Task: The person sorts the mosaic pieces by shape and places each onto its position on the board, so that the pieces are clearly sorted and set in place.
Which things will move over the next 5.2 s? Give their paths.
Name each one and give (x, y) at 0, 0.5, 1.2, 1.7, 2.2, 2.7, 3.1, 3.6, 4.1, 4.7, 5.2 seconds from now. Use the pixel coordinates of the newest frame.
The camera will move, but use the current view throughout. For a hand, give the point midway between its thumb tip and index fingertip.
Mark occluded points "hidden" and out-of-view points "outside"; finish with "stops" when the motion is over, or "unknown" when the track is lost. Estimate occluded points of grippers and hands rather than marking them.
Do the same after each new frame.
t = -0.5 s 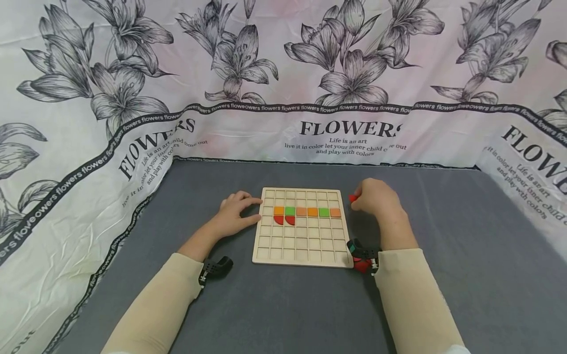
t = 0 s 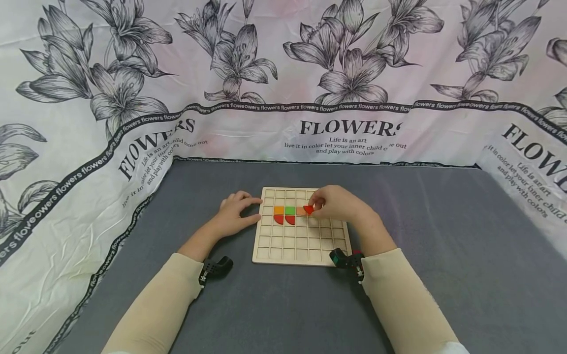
red quarter-circle mosaic piece: (308, 209) (300, 219) stops
red quarter-circle mosaic piece: hidden hidden (359, 257) (361, 244) (355, 205) (311, 222) stops
red quarter-circle mosaic piece: hidden hidden (363, 267) (363, 267) (363, 267) hidden hidden hidden hidden hidden (358, 244)
right hand: (317, 211) (309, 224) (352, 239) (365, 246) (355, 213) (318, 223) (317, 223) (319, 225) (348, 230) (362, 253) (362, 239)

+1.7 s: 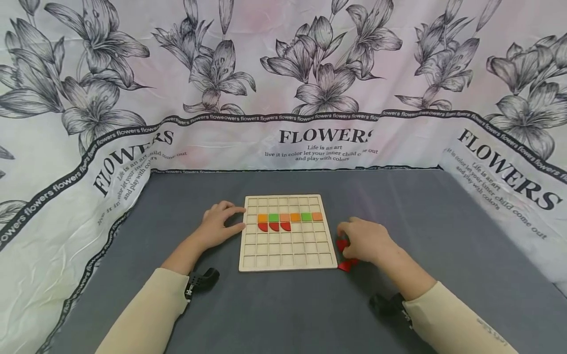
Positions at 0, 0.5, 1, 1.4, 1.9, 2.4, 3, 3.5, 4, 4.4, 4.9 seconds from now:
red quarter-circle mosaic piece: (342, 245) (334, 208) (294, 227) stops
red quarter-circle mosaic piece: (353, 261) (353, 261) (353, 261) (353, 261) (353, 261) (353, 261) (353, 261) (346, 252) (341, 235) stops
red quarter-circle mosaic piece: (345, 266) (345, 266) hidden hidden hidden hidden hidden (339, 245) (337, 218) (340, 215) (320, 209)
right hand: (345, 247) (335, 215) (300, 227) (300, 227) (302, 229) (329, 232) (343, 253) (342, 240) (338, 220) (345, 217) (327, 212)

